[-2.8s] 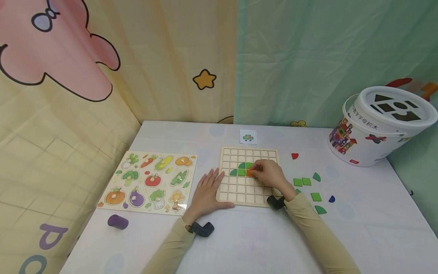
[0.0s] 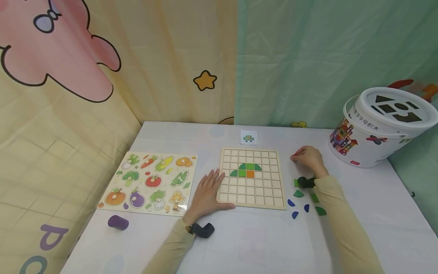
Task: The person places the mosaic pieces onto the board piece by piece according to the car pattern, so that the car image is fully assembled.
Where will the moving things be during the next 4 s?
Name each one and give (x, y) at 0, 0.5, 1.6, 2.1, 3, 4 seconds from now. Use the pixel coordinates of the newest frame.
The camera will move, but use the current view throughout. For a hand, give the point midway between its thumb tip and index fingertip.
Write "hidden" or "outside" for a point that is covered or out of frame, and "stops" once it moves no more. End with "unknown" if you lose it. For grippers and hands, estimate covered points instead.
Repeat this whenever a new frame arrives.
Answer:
red quarter-circle mosaic tile: (296, 156) (295, 156) (263, 172) (258, 174) stops
right hand: (295, 158) (294, 158) (263, 175) (258, 175) (259, 176) (304, 172)

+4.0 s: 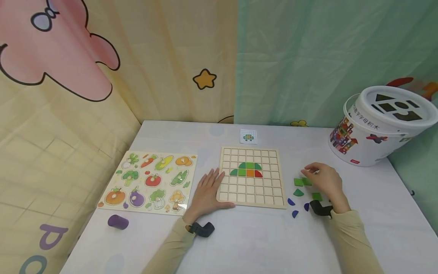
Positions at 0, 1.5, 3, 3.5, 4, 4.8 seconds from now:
dark green quarter-circle mosaic tile: hidden (317, 177) (269, 171) (266, 173) stops
right hand: (304, 171) (317, 180) (266, 174) (266, 175) (267, 175) (278, 175)

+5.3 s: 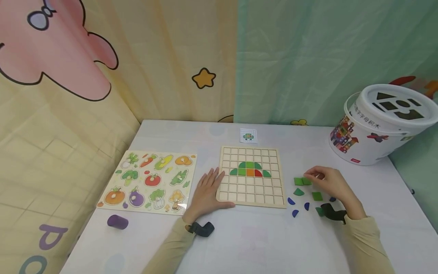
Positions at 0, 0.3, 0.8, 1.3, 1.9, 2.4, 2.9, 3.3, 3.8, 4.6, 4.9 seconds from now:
dark green quarter-circle mosaic tile: (298, 192) (298, 192) (297, 191) (296, 190) (295, 191) (277, 182) (244, 179) (234, 178) stops
right hand: (305, 176) (300, 191) (298, 193) (295, 193) (295, 193) (278, 184) (244, 182) (234, 179) (233, 179) (234, 181) (231, 175)

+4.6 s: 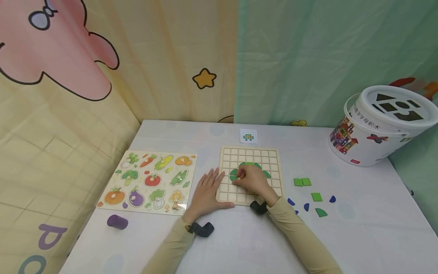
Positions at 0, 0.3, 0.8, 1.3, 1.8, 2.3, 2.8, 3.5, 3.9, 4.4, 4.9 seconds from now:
light green square mosaic tile: (298, 182) (298, 182) (298, 182) (298, 182) (298, 182) (298, 181) (298, 181) (279, 177) (255, 178) (242, 179) (241, 180)
right hand: (234, 181) (231, 176) (231, 176) (253, 173) (296, 178) (297, 182) (297, 184) (277, 179) (254, 180) (241, 180) (241, 179)

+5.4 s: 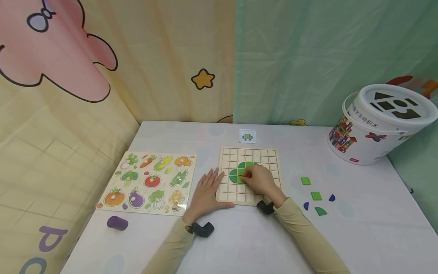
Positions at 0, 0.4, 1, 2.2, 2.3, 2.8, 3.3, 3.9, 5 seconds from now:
light green square mosaic tile: (306, 181) (306, 181) hidden (302, 180) (301, 180) (285, 176) (257, 178) (250, 180) (250, 180)
right hand: (241, 180) (242, 182) (279, 174) (301, 183) (301, 183) (285, 178) (256, 180) stops

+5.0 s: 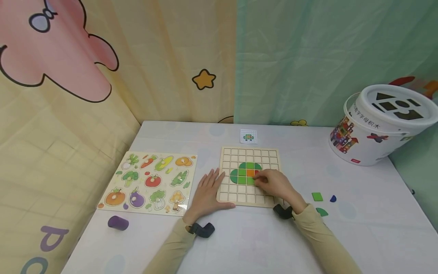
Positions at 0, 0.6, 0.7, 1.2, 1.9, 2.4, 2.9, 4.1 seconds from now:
light green square mosaic tile: (317, 196) (317, 196) (317, 196) (317, 196) (316, 195) (316, 196) (313, 193) (269, 184)
right hand: (254, 182) (295, 183) (303, 186) (315, 195) (314, 197) (317, 198) (313, 196) (271, 186)

